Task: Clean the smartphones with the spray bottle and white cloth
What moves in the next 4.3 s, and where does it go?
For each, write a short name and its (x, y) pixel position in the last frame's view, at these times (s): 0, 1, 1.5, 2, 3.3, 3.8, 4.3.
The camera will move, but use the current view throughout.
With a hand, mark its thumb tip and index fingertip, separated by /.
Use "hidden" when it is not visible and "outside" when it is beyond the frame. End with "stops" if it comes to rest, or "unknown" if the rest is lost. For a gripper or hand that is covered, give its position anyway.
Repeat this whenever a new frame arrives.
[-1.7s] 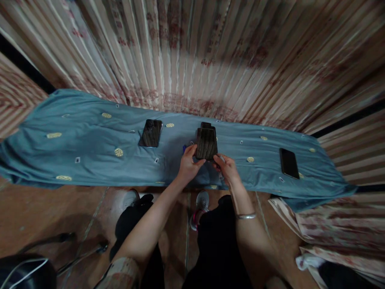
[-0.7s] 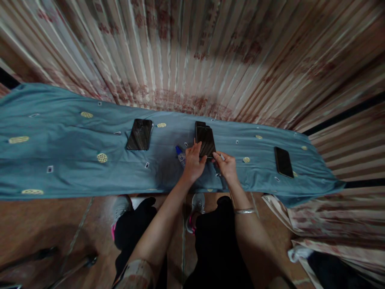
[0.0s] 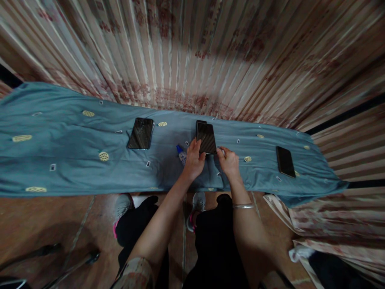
spray bottle with blue cap: (182, 155) (176, 155) (178, 160) (170, 180) (182, 158) (176, 170) (176, 170)
white cloth: hidden (158, 171) (148, 173) (152, 171) (154, 173) (154, 172) (157, 170)
left hand: (204, 152)/(202, 140) (164, 171)/(163, 166) (151, 170)/(150, 166) (151, 167)/(151, 166) (149, 169)/(151, 163) (144, 163)/(154, 158) (150, 164)/(154, 163)
right hand: (218, 148)/(217, 148) (166, 150)/(165, 143) (176, 161)/(174, 154) (163, 167)/(158, 153) (180, 161)/(181, 143) (160, 163)/(154, 162) (159, 165)/(160, 163)

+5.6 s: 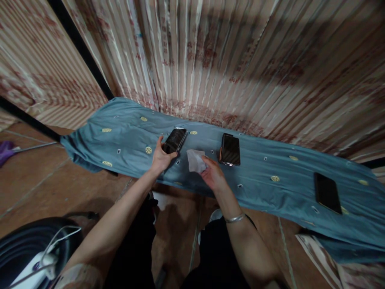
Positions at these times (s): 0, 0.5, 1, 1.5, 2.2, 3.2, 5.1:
cracked black smartphone: (174, 141) (189, 164) (186, 170) (184, 174) (175, 173) hidden (187, 187)
white cloth: (196, 161) (203, 165) (202, 163) (203, 158) (170, 171) (173, 162) (188, 171)
left hand: (178, 154)/(164, 136) (192, 183)/(178, 158) (176, 164)/(187, 167) (174, 168)/(193, 171) (166, 169)/(175, 164) unknown
right hand: (200, 157)/(201, 156) (199, 155)/(201, 156) (195, 157)/(198, 158) (206, 151)/(203, 155) (173, 181)/(169, 168) (179, 171)/(172, 155) (191, 185)/(187, 168)

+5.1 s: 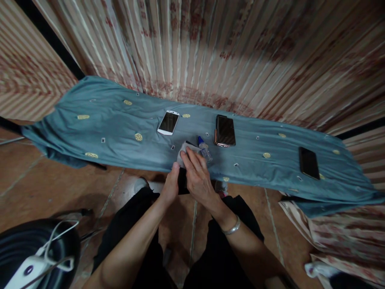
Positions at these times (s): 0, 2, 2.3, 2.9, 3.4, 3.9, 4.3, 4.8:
cracked black smartphone: (185, 171) hidden (177, 159) (177, 162) (178, 165) (174, 155) (168, 154) (163, 155)
white cloth: (185, 154) (179, 154) (175, 159) (188, 148) (179, 152) (172, 161) (166, 167) (165, 171)
right hand: (189, 169)/(183, 150) (184, 166)/(175, 148) (178, 176)/(167, 159) (190, 159)/(184, 141) (183, 165)/(172, 149) (176, 179)/(163, 164) (170, 187)/(156, 171) (169, 188)/(156, 176)

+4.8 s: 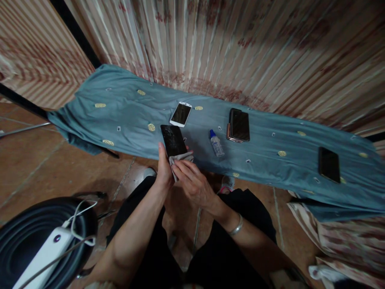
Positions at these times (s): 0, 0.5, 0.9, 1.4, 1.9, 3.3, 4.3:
cracked black smartphone: (175, 146) (173, 146) (178, 147) (188, 153) (197, 164) (195, 163) (184, 150)
white cloth: (179, 161) (184, 159) (189, 157) (196, 151) (203, 142) (201, 142) (184, 164)
left hand: (159, 143)/(187, 147) (160, 142)/(184, 143) (168, 143)/(185, 145) (181, 147)/(193, 149) (191, 154)/(202, 157) (186, 150)/(204, 155) (165, 145)/(194, 151)
right hand: (182, 178)/(170, 165) (187, 173)/(177, 162) (193, 167)/(183, 157) (200, 157)/(192, 147) (203, 152)/(195, 141) (203, 153)/(193, 142) (186, 182)/(174, 169)

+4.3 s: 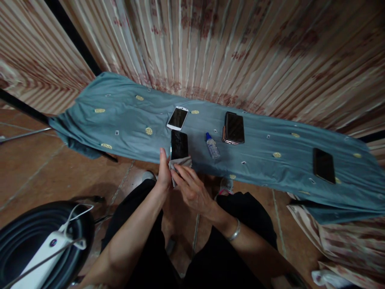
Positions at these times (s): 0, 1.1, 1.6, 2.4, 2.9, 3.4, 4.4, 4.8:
cracked black smartphone: (180, 153) (182, 154) (183, 155) (184, 157) (188, 160) (179, 154) (177, 152) (182, 152)
white cloth: (179, 166) (182, 158) (187, 148) (191, 149) (197, 148) (186, 160) (183, 169) (181, 165)
right hand: (181, 183)/(169, 170) (185, 172)/(174, 158) (191, 159)/(185, 143) (196, 155)/(190, 144) (201, 155)/(195, 143) (192, 168)/(184, 155) (187, 181)/(175, 168) (183, 181)/(171, 166)

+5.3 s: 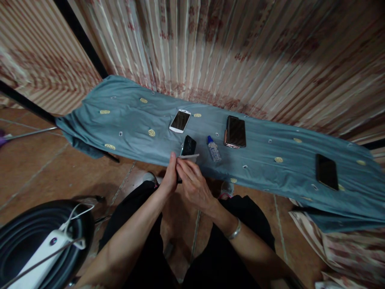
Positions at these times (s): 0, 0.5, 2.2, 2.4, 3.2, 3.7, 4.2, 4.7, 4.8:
cracked black smartphone: (186, 156) (189, 158) hidden (189, 165) (183, 157) (179, 155) stops
white cloth: (188, 159) (191, 158) (197, 152) (200, 152) (193, 163) (190, 173) (189, 173) (187, 175) (185, 175)
right hand: (185, 177)/(173, 161) (186, 173)/(177, 160) (201, 157)/(195, 142) (202, 154)/(196, 142) (195, 158)/(191, 152) (192, 167)/(186, 161) (194, 174)/(186, 165) (193, 174)/(184, 169) (192, 174)/(183, 169)

